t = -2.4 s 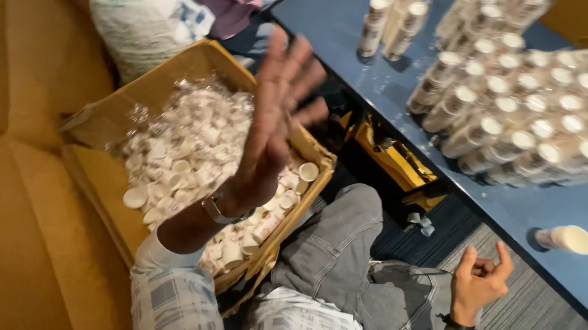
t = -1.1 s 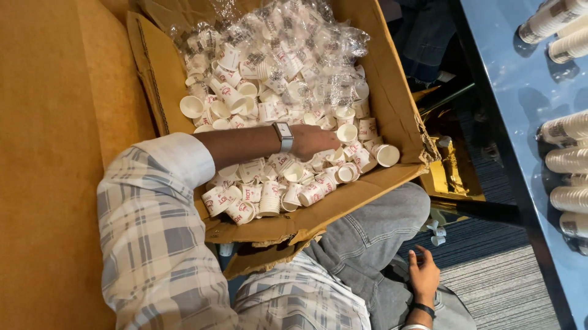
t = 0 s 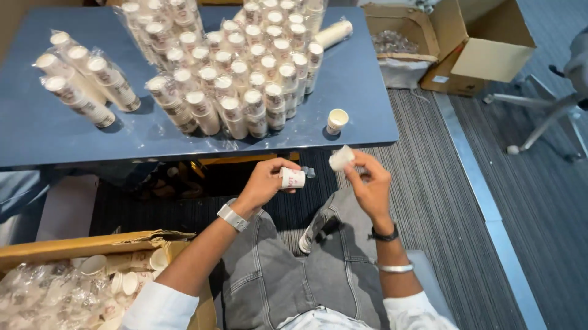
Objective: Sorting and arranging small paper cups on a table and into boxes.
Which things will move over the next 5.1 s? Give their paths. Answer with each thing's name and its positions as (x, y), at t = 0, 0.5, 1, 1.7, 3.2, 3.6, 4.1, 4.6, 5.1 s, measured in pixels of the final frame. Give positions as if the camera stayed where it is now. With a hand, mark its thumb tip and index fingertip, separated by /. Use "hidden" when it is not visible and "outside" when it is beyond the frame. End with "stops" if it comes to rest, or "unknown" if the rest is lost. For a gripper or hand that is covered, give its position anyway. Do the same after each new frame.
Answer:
white paper cup: (341, 159) (338, 120) (335, 123) hidden hidden hidden hidden hidden hidden
white paper cup: hidden hidden (293, 184) (339, 124) hidden hidden hidden hidden hidden
white paper cup with red print: (292, 178) (295, 182) (295, 186) (294, 180) (336, 123) (331, 130) stops
left hand: (296, 177)/(301, 169) (290, 179)/(300, 173) (292, 179)/(298, 176) (304, 191)/(296, 181) (302, 183)/(296, 168) (290, 190)/(291, 180) (148, 322)/outside (127, 321)/(119, 308) outside/(145, 304)
right hand: (347, 165)/(348, 161) (349, 132)/(343, 120) (297, 193)/(292, 181) (341, 135)/(345, 128) (336, 131)/(342, 113) (314, 145)/(331, 117) (274, 239)/(275, 231) (281, 242)/(285, 235) (283, 242)/(285, 236)

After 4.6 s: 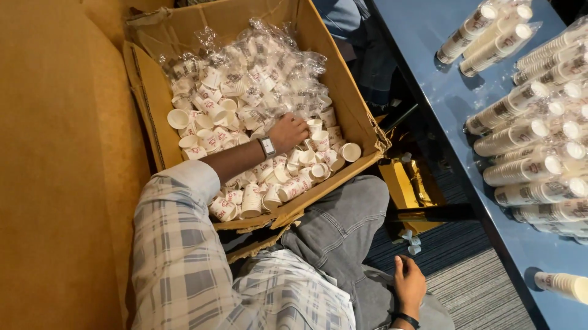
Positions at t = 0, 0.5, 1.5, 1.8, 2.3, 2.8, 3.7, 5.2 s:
handful of printed paper cups: hidden hidden (292, 141) (296, 143) (302, 145) (303, 138) (433, 197) (521, 261)
left hand: (297, 143)/(306, 133) (298, 170)/(311, 151) (295, 160)/(300, 146) (293, 168)/(297, 160) (302, 160)/(311, 149) (311, 152)/(314, 143) (430, 199)/(445, 199) (549, 265)/(547, 266)
right hand: (398, 255)/(402, 256) (398, 256)/(401, 256) (398, 257)/(402, 256) (396, 257)/(401, 256) (396, 258)/(401, 257) (394, 259)/(399, 258) (453, 260)/(447, 242) outside

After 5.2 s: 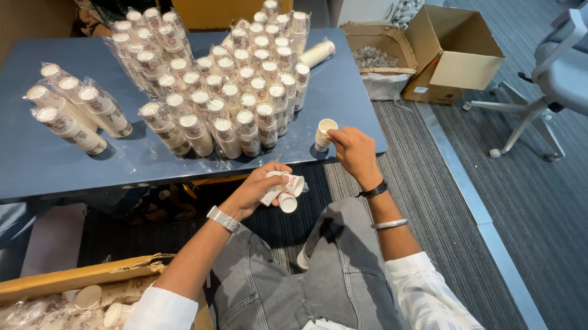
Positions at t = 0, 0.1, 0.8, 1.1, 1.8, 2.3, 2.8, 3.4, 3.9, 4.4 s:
white paper cup: (293, 184) (292, 182) (291, 172) (304, 155) (329, 130) (329, 130) (329, 130) hidden hidden hidden
white paper cup: (288, 204) (288, 201) (296, 194) (293, 189) (293, 193) (296, 188) (311, 177) (329, 129) stops
left hand: (286, 176)/(290, 172) (286, 175)/(290, 171) (287, 170)/(289, 166) (282, 164)/(285, 163) (282, 166)/(285, 166) (281, 161)/(284, 160) (283, 163)/(285, 162) (280, 165)/(282, 163) (282, 165)/(285, 165) (279, 161)/(291, 158)
right hand: (330, 136)/(330, 132) (329, 140)/(329, 135) (302, 179)/(300, 176) (311, 166)/(312, 164) (317, 146)/(326, 117) (288, 204)/(294, 178) (315, 185)/(313, 162) (334, 141)/(339, 136) (326, 139)/(332, 117) (296, 176)/(297, 165)

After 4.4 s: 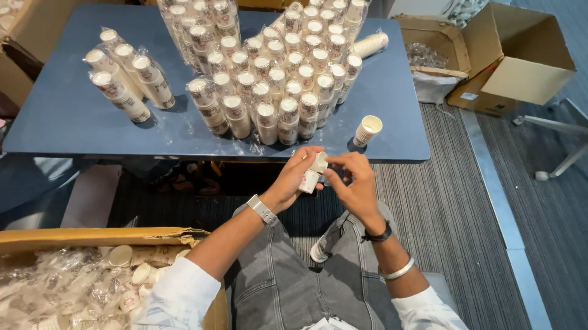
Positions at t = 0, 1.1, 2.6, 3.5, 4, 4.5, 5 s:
handful of printed paper cups: (312, 174) (311, 182) (353, 122) hidden hidden hidden hidden
white paper cup: (319, 163) (370, 118) hidden hidden hidden hidden hidden
bunch of nested paper cups: hidden hidden hidden hidden hidden (150, 324) (121, 289)
left hand: (311, 152)/(323, 151) (304, 149)/(320, 149) (315, 174)/(317, 166) outside outside outside/(154, 307) (117, 310)/(132, 265)
right hand: (326, 169)/(329, 158) (344, 153)/(343, 144) (346, 144)/(364, 125) (306, 239)/(307, 238) (306, 237)/(306, 235) (306, 236)/(306, 234) (300, 232)/(297, 228)

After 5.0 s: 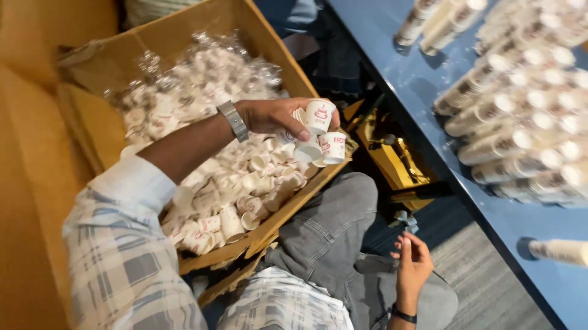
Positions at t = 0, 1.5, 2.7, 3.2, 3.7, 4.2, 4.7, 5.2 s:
bunch of nested paper cups: (318, 133) (528, 226) (530, 215) (525, 210) (520, 207) (522, 213) (522, 212) (527, 204)
white paper cup: hidden (536, 254) (547, 245) (570, 252) outside outside stops
white paper cup: hidden hidden hidden (535, 235) (529, 231) (529, 237) (534, 241) outside
left hand: (307, 142)/(334, 127) (546, 231)/(549, 227) (546, 224)/(545, 217) (542, 223)/(539, 210) (540, 218)/(535, 206) (544, 224)/(539, 210) (537, 223)/(537, 210) (547, 221)/(539, 208)
right hand: (407, 239)/(406, 233) outside (510, 238)/(558, 239) (536, 263)/(549, 261) outside outside (512, 235)/(559, 229) outside

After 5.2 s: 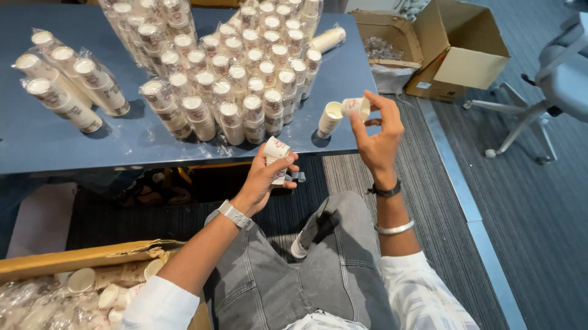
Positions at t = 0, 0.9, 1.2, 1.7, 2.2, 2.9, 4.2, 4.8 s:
bunch of nested paper cups: (277, 159) (287, 160) (292, 167) (286, 171) (289, 167) (288, 165) (284, 165) (285, 168)
white paper cup: (356, 108) (336, 113) (336, 113) hidden hidden hidden hidden hidden
white paper cup: hidden (288, 156) (294, 160) (339, 104) (337, 111) (337, 111) (337, 111) hidden
white paper cup: hidden hidden hidden hidden hidden hidden (288, 161) (347, 100)
left hand: (291, 157)/(285, 150) (301, 171)/(290, 157) (304, 184)/(293, 157) (301, 181)/(294, 163) (303, 176)/(295, 159) (296, 162)/(299, 155) (281, 152)/(291, 154) (283, 154)/(293, 156)
right hand: (352, 112)/(365, 93) (315, 144)/(320, 117) (304, 166)/(301, 159) (347, 112)/(344, 107) (322, 132)/(334, 99) (304, 172)/(301, 166) (296, 163)/(294, 159) (354, 106)/(356, 104)

